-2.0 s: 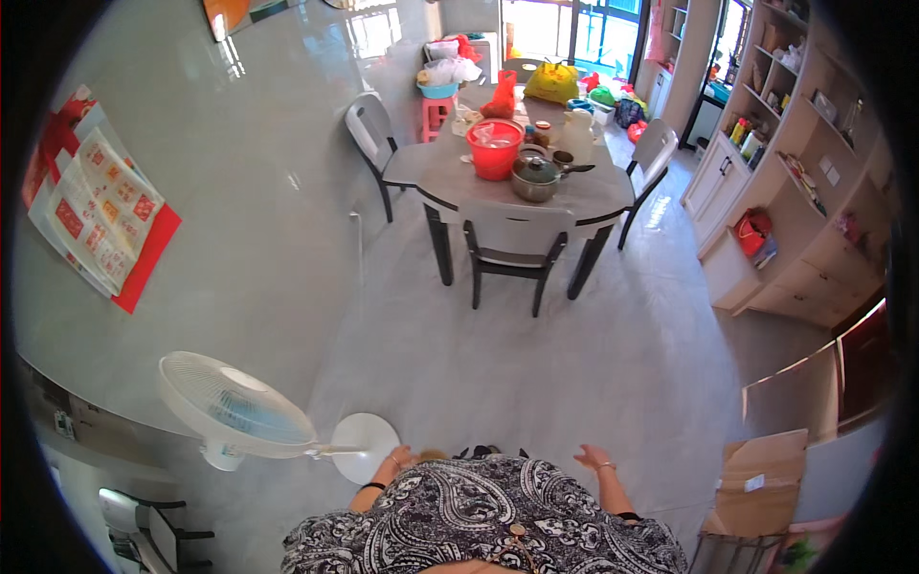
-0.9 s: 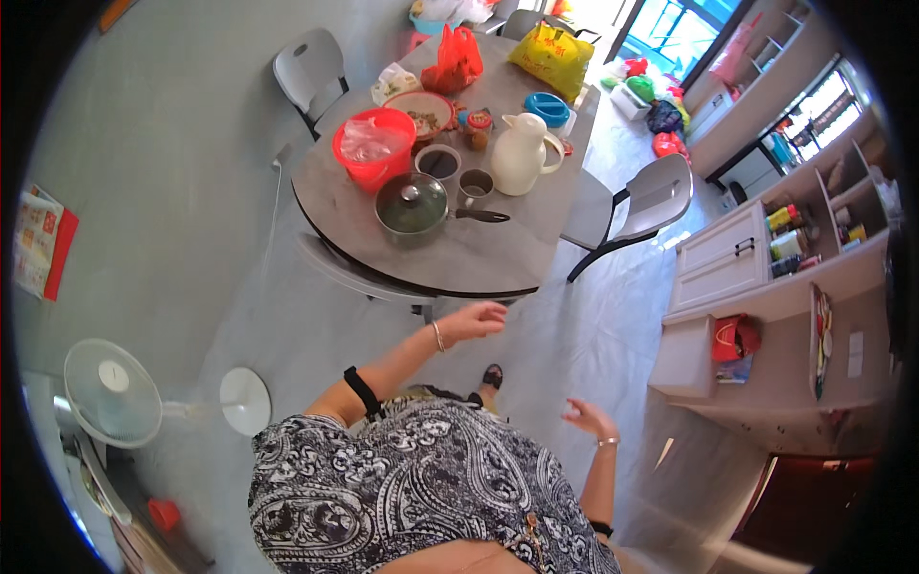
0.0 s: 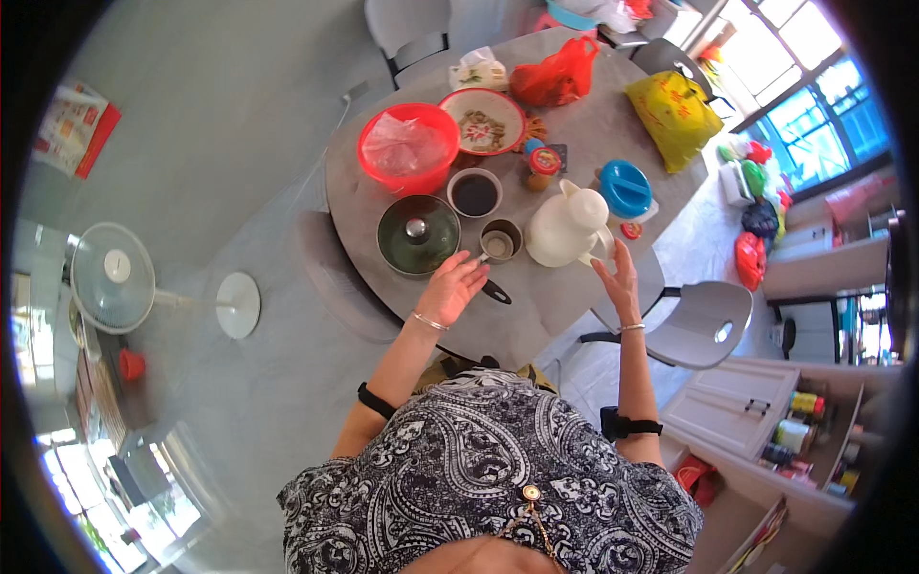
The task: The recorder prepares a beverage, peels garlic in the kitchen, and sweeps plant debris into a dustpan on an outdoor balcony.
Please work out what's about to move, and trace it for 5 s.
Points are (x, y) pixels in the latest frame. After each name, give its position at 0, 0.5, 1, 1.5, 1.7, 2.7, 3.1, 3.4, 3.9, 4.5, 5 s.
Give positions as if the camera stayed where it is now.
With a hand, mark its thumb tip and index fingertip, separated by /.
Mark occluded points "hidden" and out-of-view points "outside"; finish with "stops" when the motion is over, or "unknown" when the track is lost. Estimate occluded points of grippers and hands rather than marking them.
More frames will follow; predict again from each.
small white floral bowl: (474, 194) (474, 194) (474, 189) (491, 179) (504, 174) (821, 322) (782, 373) (784, 382) (773, 366) (770, 352) (779, 347)
white thermos jug: (567, 227) (562, 231) (570, 237) (568, 238) (567, 237) (621, 252) (701, 278) stops
left hand: (469, 259)/(471, 251) (463, 209)/(464, 215) (458, 213)/(448, 204) (469, 202)/(465, 187) (471, 195)/(469, 183) (650, 353)/(637, 278) (698, 446)/(652, 360) (700, 462)/(640, 372) (672, 476)/(620, 368) (688, 485)/(643, 356) (707, 462)/(641, 322)
right hand: (596, 256)/(616, 234) (585, 243)/(592, 241) (591, 257)/(596, 254) stops

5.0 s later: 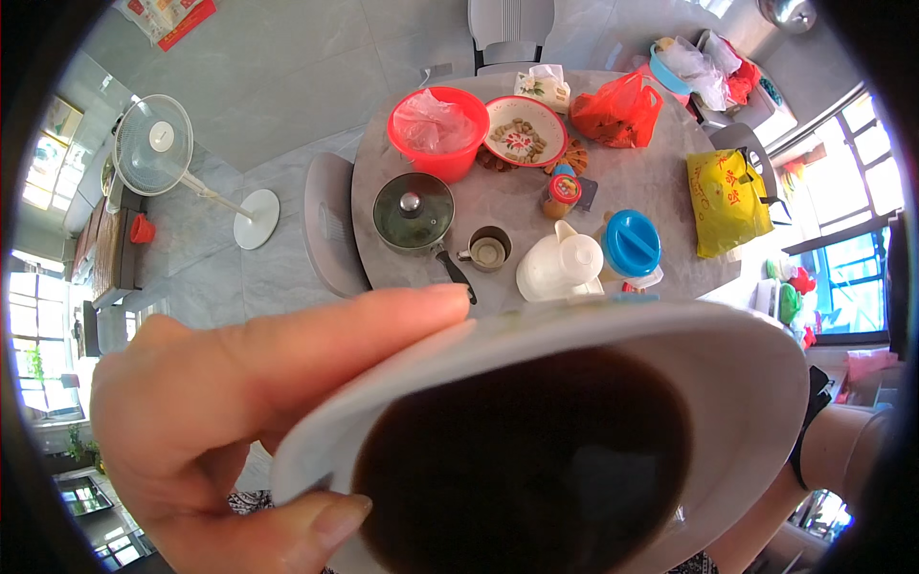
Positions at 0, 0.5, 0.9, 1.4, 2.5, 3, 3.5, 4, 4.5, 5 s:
small white floral bowl: (538, 445) (527, 470) (525, 484) (547, 474) (568, 464) (558, 486) (560, 505) (559, 561) outside (570, 215)
left hand: (344, 516)/(369, 284) (331, 545)/(345, 296) (331, 564)/(352, 315) (309, 536)/(268, 300) outside/(346, 363) (348, 543)/(331, 316) (334, 534)/(315, 307) (306, 534)/(288, 300) (229, 505)/(196, 213) (485, 194)/(506, 172)

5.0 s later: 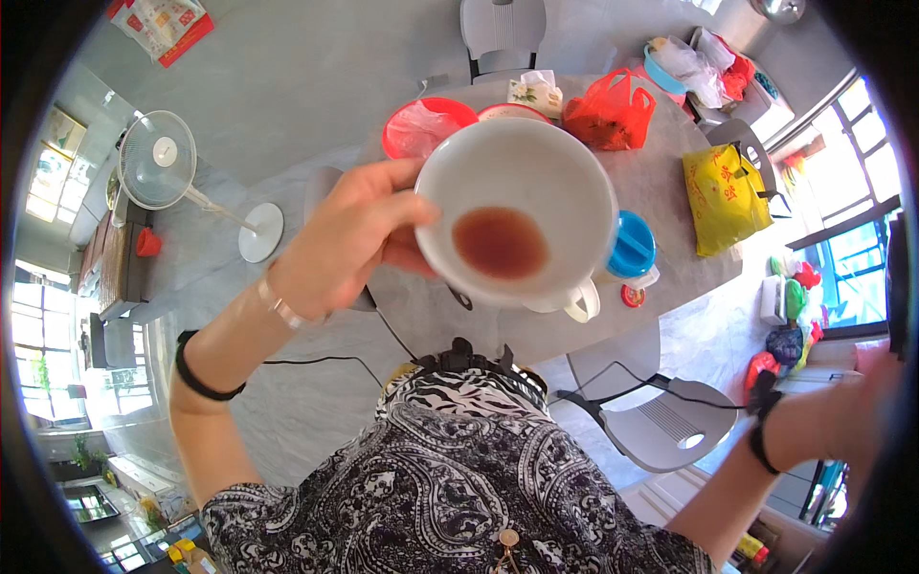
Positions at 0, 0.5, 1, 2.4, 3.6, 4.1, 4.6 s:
small white floral bowl: (515, 214) (495, 178) (483, 206) (467, 215) stops
white thermos jug: (572, 303) (572, 303) (552, 238) (494, 257) (511, 247) (514, 244) (523, 241)
left hand: (437, 202)/(462, 180) (473, 188)/(475, 174) (463, 209)/(463, 201) (468, 276)/(471, 276) unknown

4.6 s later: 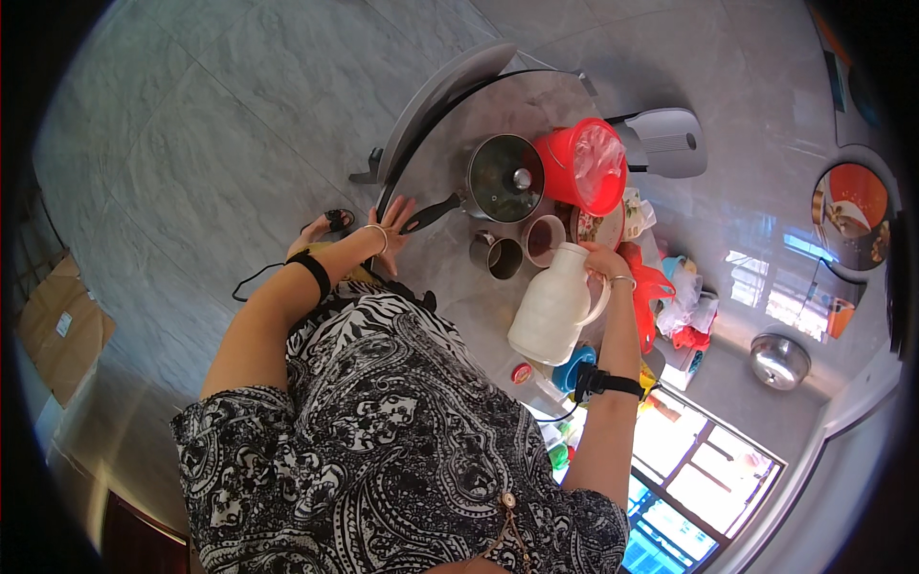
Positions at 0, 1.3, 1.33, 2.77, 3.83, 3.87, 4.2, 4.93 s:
left hand: (391, 276)/(414, 222) (392, 273)/(407, 225) (392, 274)/(408, 222) (387, 276)/(402, 222) (385, 274)/(396, 230) (385, 274)/(397, 230) (384, 275)/(397, 229) (381, 268)/(402, 217)

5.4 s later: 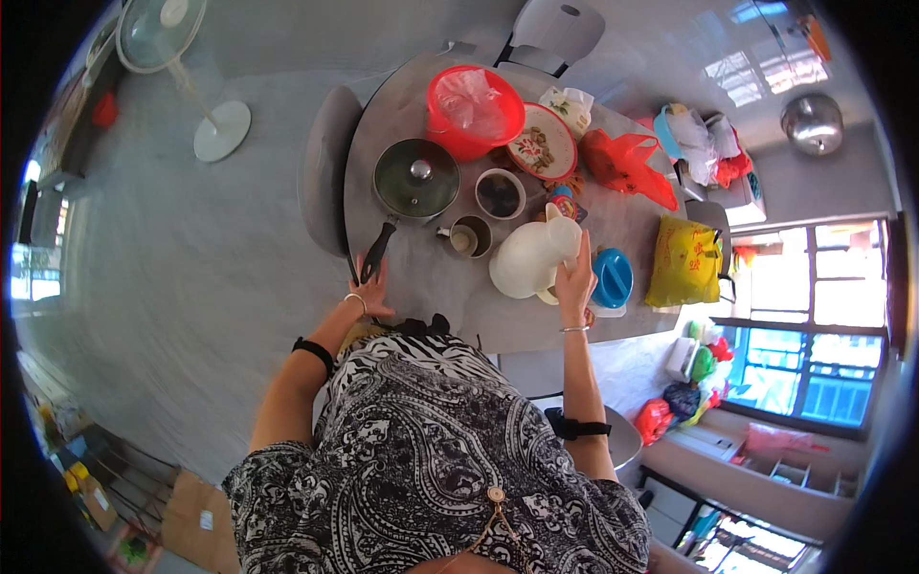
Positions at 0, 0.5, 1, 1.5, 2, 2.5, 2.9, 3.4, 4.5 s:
small white floral bowl: (500, 194) (500, 194) (500, 194) (500, 194) (500, 194) (500, 194) (500, 194) (500, 194) (449, 201)
white thermos jug: (536, 254) (539, 263) (528, 257) (528, 257) (528, 257) (487, 246) (466, 263) (440, 293) (440, 293)
plastic pitcher with blue lid: (610, 278) (610, 278) (610, 278) (610, 278) (567, 261) (559, 255) (548, 271) (530, 306) (530, 306)
small jar with red lid: (563, 208) (563, 208) (563, 208) (563, 208) (563, 208) (563, 208) (563, 208) (563, 208) (544, 255)
left hand: (393, 313)/(384, 254) (378, 308)/(368, 250) (364, 298)/(357, 246) (361, 300)/(355, 270) (426, 295)/(426, 259) (450, 287)/(449, 280) (423, 293)/(417, 288) (388, 296)/(395, 283) (423, 185)/(429, 184)
right hand: (564, 259)/(586, 226) (511, 273)/(558, 261) (532, 304)/(549, 296) (572, 300)/(581, 294) (536, 284)/(533, 286) (523, 277)/(519, 280) (504, 292)/(500, 294) (515, 324)/(512, 314) (540, 252)/(533, 237)

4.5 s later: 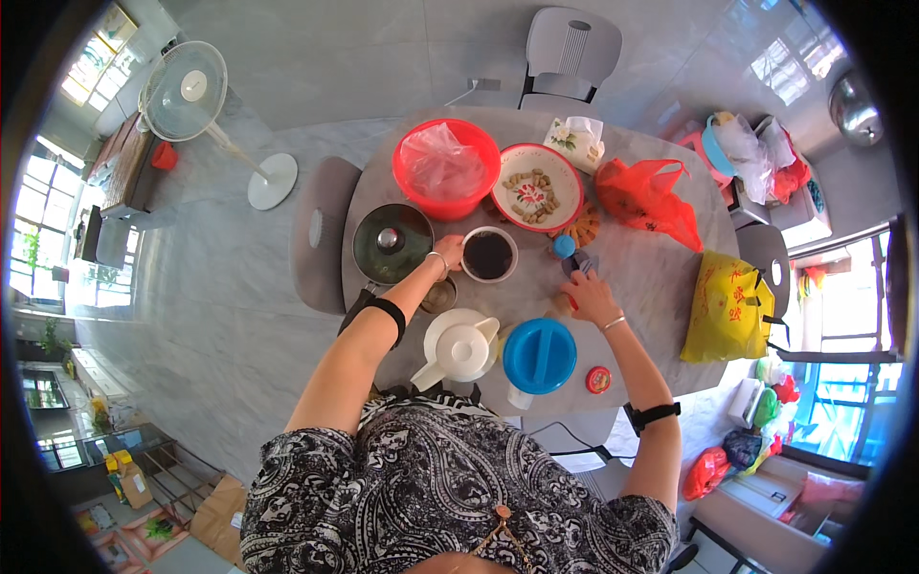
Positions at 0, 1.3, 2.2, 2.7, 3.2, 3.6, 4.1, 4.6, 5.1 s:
small white floral bowl: (488, 255) (518, 268) hidden hidden hidden hidden hidden hidden hidden
small jar with red lid: (567, 301) (598, 299) stops
red-rimmed enamel dish of peanuts: (537, 188) (577, 221) (519, 259) (524, 258) (548, 242) stops
peanut: hidden hidden hidden (531, 263) (579, 243) (597, 268) (508, 341) (516, 446) (573, 554)
left hand: (466, 241)/(472, 240) (470, 189)/(484, 201) (467, 203)/(455, 205) (479, 248)/(473, 224) (465, 218)/(465, 207) (472, 248)/(482, 226) (498, 335)/(512, 320) (515, 442)/(506, 446) (574, 554)/(565, 551)
right hand: (575, 300)/(568, 286) (617, 237)/(615, 232) (568, 264)/(571, 256) (539, 273)/(532, 260) (582, 250)/(582, 239) (597, 278)/(598, 257) (509, 368)/(520, 356) (518, 456)/(514, 456) (579, 558)/(560, 555)

